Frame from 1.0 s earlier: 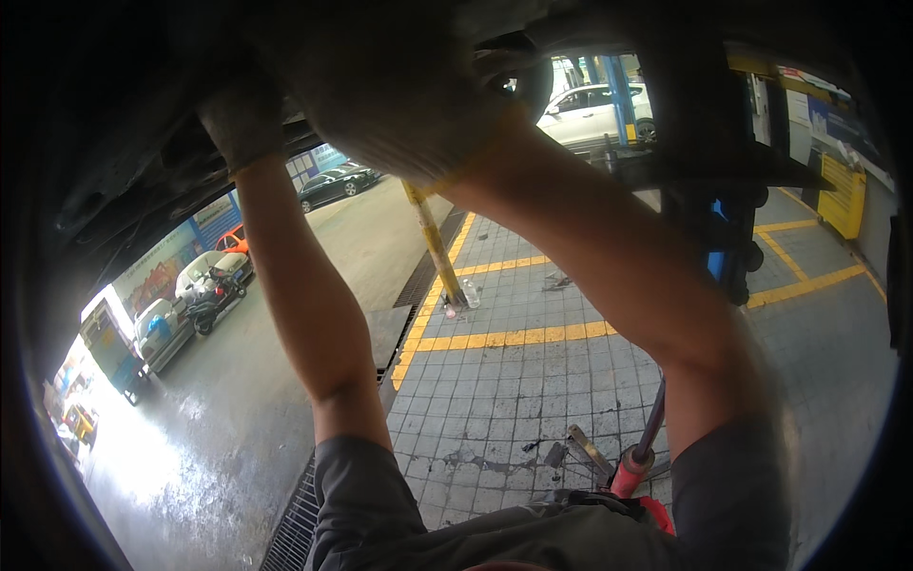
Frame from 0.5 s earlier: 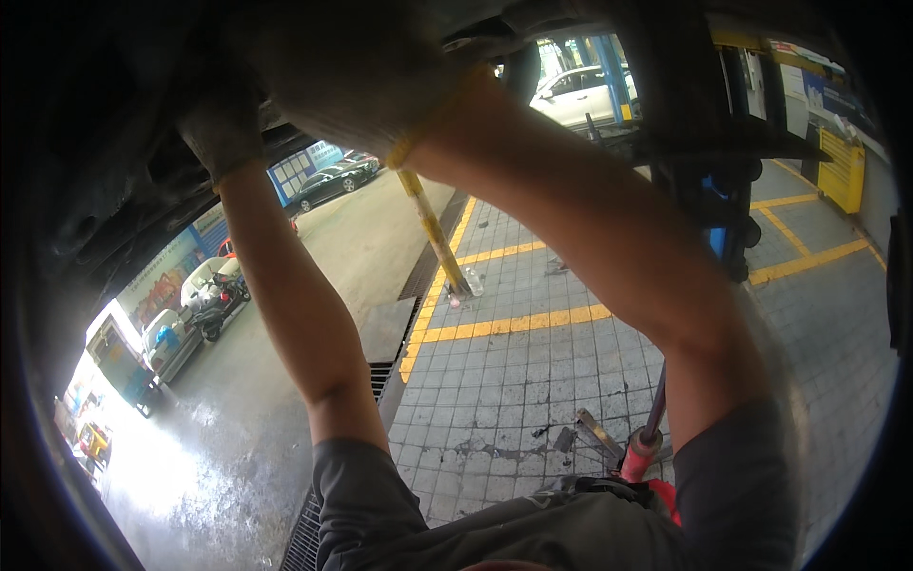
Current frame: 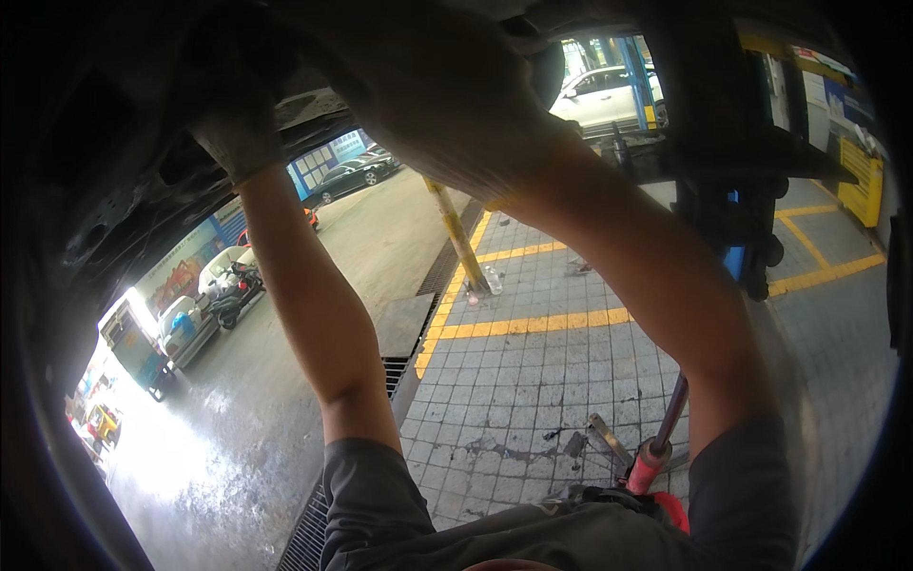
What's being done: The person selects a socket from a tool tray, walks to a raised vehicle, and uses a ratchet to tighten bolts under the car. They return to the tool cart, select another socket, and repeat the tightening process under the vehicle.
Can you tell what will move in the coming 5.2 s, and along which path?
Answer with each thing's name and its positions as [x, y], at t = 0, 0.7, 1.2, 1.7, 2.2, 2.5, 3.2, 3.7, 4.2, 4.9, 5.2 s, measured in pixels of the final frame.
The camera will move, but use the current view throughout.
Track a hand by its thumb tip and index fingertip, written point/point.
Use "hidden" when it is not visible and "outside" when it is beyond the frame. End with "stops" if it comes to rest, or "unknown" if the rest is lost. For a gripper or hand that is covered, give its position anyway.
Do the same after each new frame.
silver ratchet wrench: hidden hidden hidden hidden hidden hidden hidden hidden hidden outside [492, 61]
left hand: [254, 44]/[206, 38] [240, 48]/[201, 39] [233, 45]/[199, 41] [231, 44]/[204, 41] [231, 45]/[210, 44] [234, 45]/[217, 44] [261, 18]/outside [280, 5]/outside [279, 5]/outside [272, 13]/[252, 1] [262, 105]/[224, 94]
right hand: [362, 72]/outside [262, 76]/[257, 32] [218, 81]/[240, 64] [257, 74]/[267, 49] [286, 41]/[274, 19] [307, 47]/[303, 26] [244, 66]/[216, 33] [315, 6]/outside [295, 22]/outside [494, 71]/[432, 39] [518, 143]/[501, 91]

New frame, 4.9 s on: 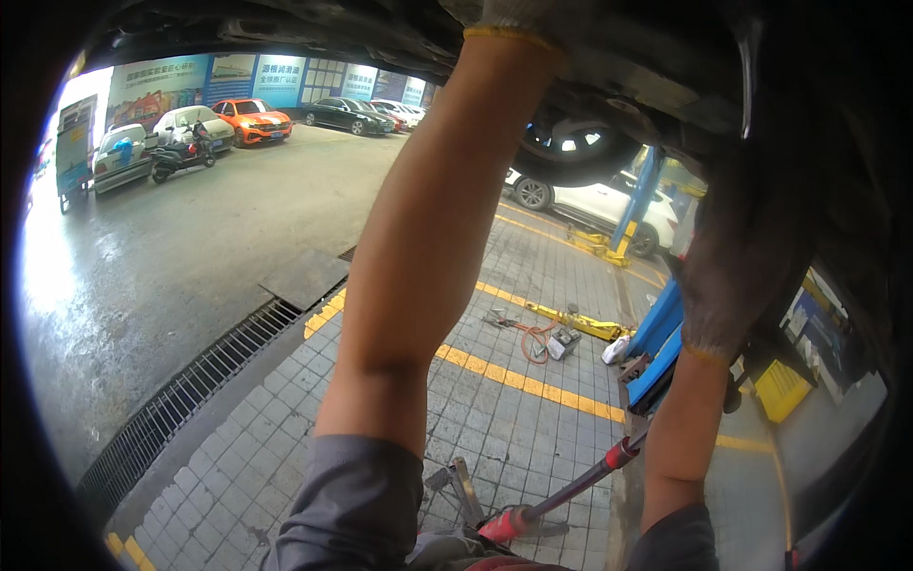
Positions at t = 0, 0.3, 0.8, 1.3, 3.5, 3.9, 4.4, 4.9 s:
silver ratchet wrench: [749, 107] [722, 171] [656, 218] [653, 217] [610, 352] [600, 351] [587, 362] [518, 386]
left hand: outside outside outside outside outside outside outside [412, 317]/[410, 307]
right hand: [714, 177]/[730, 133] [690, 235]/[706, 192] [641, 277]/[655, 230] [637, 275]/[650, 232] [606, 392]/[614, 354] [603, 392]/[604, 355] [588, 397]/[588, 366] [525, 414]/[520, 392]

